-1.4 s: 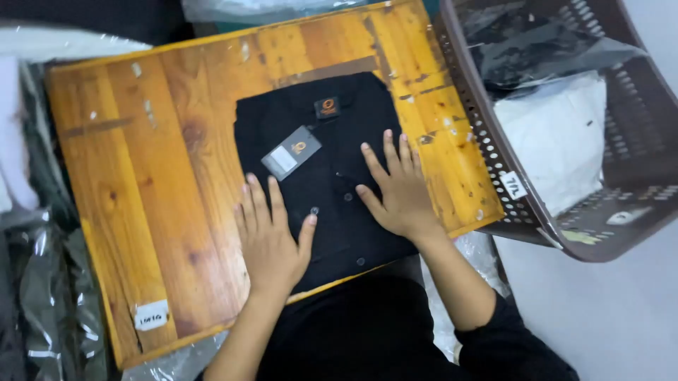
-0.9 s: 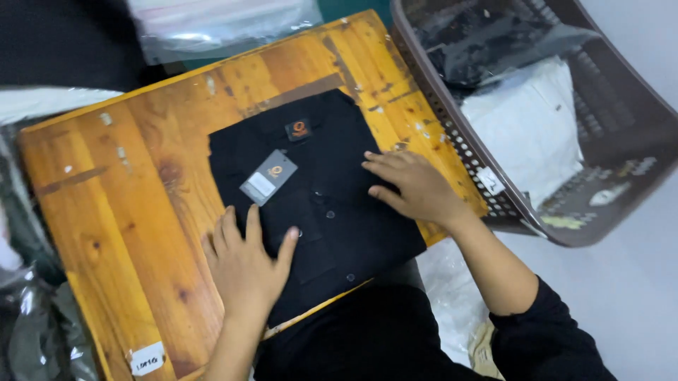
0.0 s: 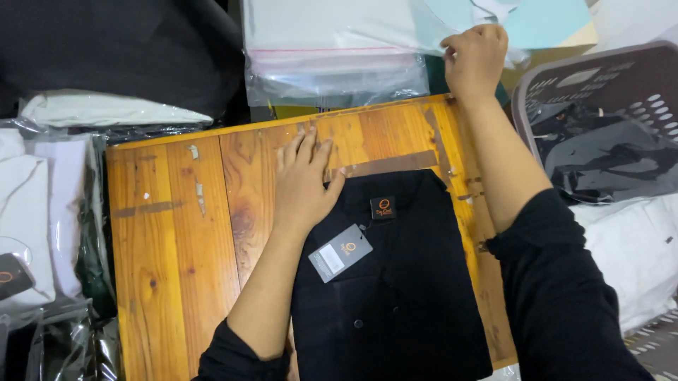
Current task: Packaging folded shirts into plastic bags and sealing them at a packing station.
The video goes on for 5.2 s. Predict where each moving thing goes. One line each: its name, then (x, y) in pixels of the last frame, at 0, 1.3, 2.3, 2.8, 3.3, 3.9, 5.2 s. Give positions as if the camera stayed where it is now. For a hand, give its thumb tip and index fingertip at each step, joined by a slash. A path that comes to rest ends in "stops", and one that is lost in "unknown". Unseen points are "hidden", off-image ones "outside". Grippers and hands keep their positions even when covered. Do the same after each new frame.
clear plastic bag: (355, 21) (345, 17) (343, 13) (332, 20) (326, 59) (312, 148) (298, 262)
left hand: (342, 168)/(331, 141) (340, 168)/(329, 140) (342, 169)/(329, 141) (342, 168)/(329, 142) (340, 168)/(329, 141) (170, 202)/(216, 122) (267, 282)/(238, 244)
right hand: (452, 50)/(443, 46) outside outside/(422, 2) (366, 64)/(387, 27) unknown

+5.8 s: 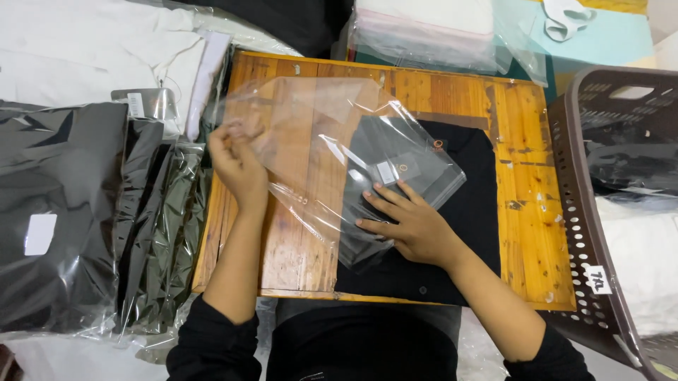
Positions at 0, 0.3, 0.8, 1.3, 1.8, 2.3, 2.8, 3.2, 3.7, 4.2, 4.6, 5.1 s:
folded black shirt with hang tag: (420, 212) (420, 212) (420, 212) (420, 212) (420, 212) (422, 214) (446, 235) (470, 253) (427, 252) (427, 236) (433, 233) (429, 221)
clear plastic bag: (334, 159) (325, 160) (323, 145) (325, 153) (340, 152) (323, 140) (316, 135) (315, 133) (320, 133) (322, 143) (325, 143) (318, 145)
left hand: (239, 136)/(240, 135) (225, 140)/(200, 139) (227, 146)/(201, 131) (253, 154)/(230, 118) (404, 208)/(400, 162) (382, 193)/(381, 156) (367, 181)/(374, 156) (366, 179)/(372, 152) (372, 193)/(374, 157) (377, 209)/(376, 158) (378, 216)/(377, 156) (382, 213)/(378, 153)
right hand: (377, 235)/(356, 224) (377, 229)/(358, 216) (377, 228)/(355, 214) (378, 226)/(359, 210) (400, 221)/(402, 184) (466, 181)/(492, 187) (504, 207)/(522, 200) (511, 217)/(518, 199) (431, 193)/(426, 176) (439, 164)/(444, 155) (436, 161)/(448, 147) (395, 249)/(400, 211)

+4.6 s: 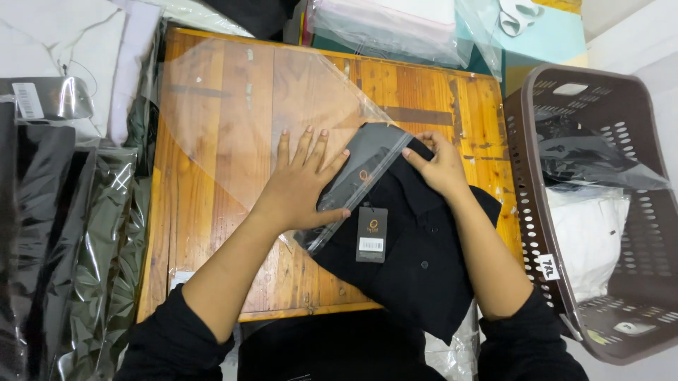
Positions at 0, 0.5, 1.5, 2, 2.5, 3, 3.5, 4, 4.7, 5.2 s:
folded black shirt with hang tag: (400, 225) (400, 219) (391, 206) (388, 205) (385, 208) (383, 208) (375, 207) (374, 211) stops
left hand: (351, 218)/(346, 152) (354, 215)/(347, 150) (352, 213)/(349, 151) (329, 177)/(320, 129) (291, 220)/(293, 211) (304, 230)/(304, 218) (301, 246)/(257, 230) (305, 238)/(305, 229) (312, 235)/(312, 221) (330, 197)/(334, 185)
right hand: (404, 154)/(414, 139) (371, 254)/(375, 213) (347, 261)/(338, 250) (347, 249)/(338, 240) (357, 245)/(351, 235) (353, 251)/(346, 242) (332, 271)/(335, 247) (361, 205)/(358, 183) (399, 165)/(401, 145) (399, 158)/(396, 150)

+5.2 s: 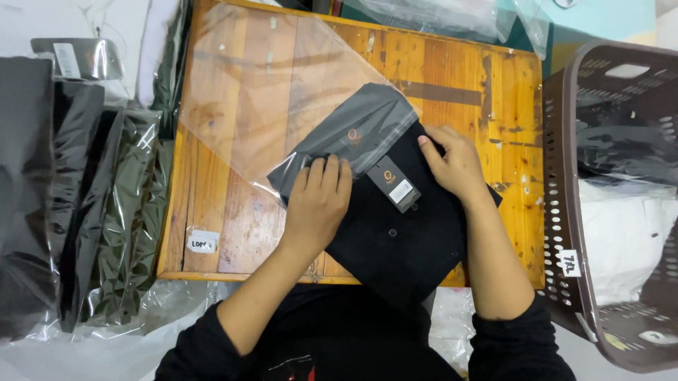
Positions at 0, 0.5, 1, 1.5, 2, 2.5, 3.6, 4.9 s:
folded black shirt with hang tag: (387, 196) (368, 202) (385, 204) (379, 211) (380, 210) (379, 211) (378, 183) (380, 192)
clear plastic bag: (295, 106) (286, 116) (316, 110) (390, 109) (393, 110) (385, 131) (381, 120) (385, 125)
left hand: (340, 173)/(345, 161) (353, 172)/(359, 166) (344, 210)/(292, 166) (319, 134)/(299, 111) (310, 143)/(307, 138) (305, 201)/(300, 183) (320, 212)/(298, 185) (309, 173)/(307, 166)
right hand: (418, 139)/(415, 130) (394, 138)/(402, 105) (429, 157)/(434, 141) (473, 185)/(465, 187) (464, 165)/(464, 154) (457, 222)/(467, 197) (396, 217)/(413, 186) (456, 186)/(454, 175)

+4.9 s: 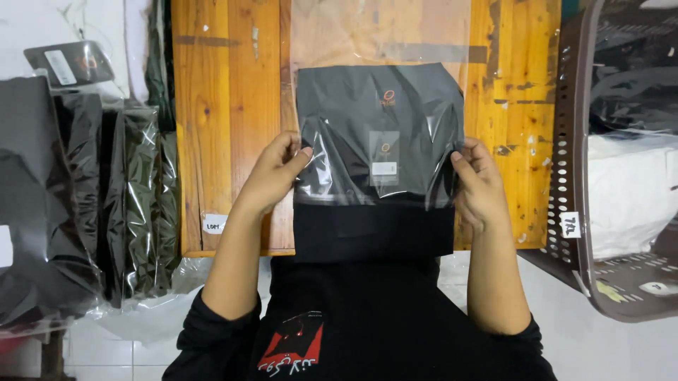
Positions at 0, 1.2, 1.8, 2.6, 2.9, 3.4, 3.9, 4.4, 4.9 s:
folded black shirt with hang tag: (377, 164) (384, 116) (381, 114) (379, 107) (379, 83) (378, 101) (377, 87) (380, 76) (385, 87)
clear plastic bag: (379, 95) (385, 105) (381, 112) (379, 105) (379, 83) (378, 101) (377, 89) (380, 80) (384, 91)
left hand: (306, 151)/(305, 143) (314, 170)/(308, 142) (319, 199)/(310, 155) (326, 185)/(298, 146) (311, 166)/(288, 132) (304, 189)/(297, 173) (291, 174)/(294, 158) (300, 177)/(303, 154) (325, 158)/(300, 115)
right hand: (455, 153)/(454, 141) (462, 177)/(474, 153) (452, 197)/(484, 146) (431, 184)/(457, 162) (451, 178)/(457, 154) (445, 191)/(450, 189) (447, 183)/(449, 185) (454, 176)/(457, 164) (457, 161)/(479, 122)

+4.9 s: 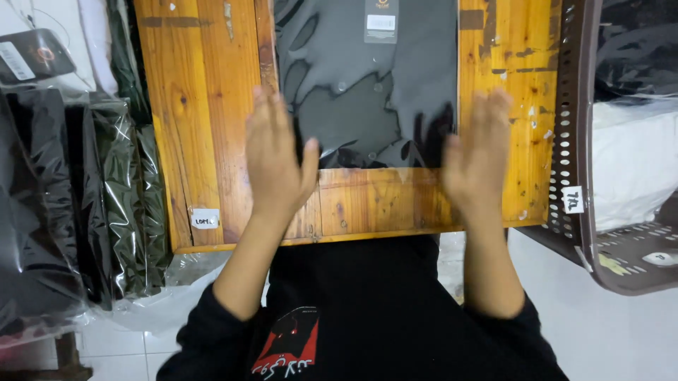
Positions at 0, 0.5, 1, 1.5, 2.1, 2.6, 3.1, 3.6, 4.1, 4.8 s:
folded black shirt with hang tag: (370, 64) (365, 81) (367, 133) (374, 125) (374, 125) (375, 125) (382, 133) (363, 128) (393, 92) (392, 60)
clear plastic bag: (370, 68) (365, 84) (367, 135) (374, 127) (374, 127) (375, 128) (382, 135) (362, 130) (394, 98) (391, 66)
left hand: (312, 144)/(281, 100) (345, 184)/(317, 133) (350, 81)/(320, 29) (349, 83)/(319, 32) (377, 171)/(363, 122) (323, 154)/(279, 114) (325, 105)/(325, 88) (360, 103)/(344, 50) (411, 182)/(420, 129) (350, 167)/(365, 133)
right hand: (451, 139)/(473, 96) (405, 148)/(420, 102) (391, 43)/outside (391, 48)/(412, 1) (378, 159)/(390, 111) (379, 232)/(384, 183) (389, 232)/(384, 207) (390, 209)/(413, 201) (468, 212)/(512, 198) (426, 152)/(448, 112)

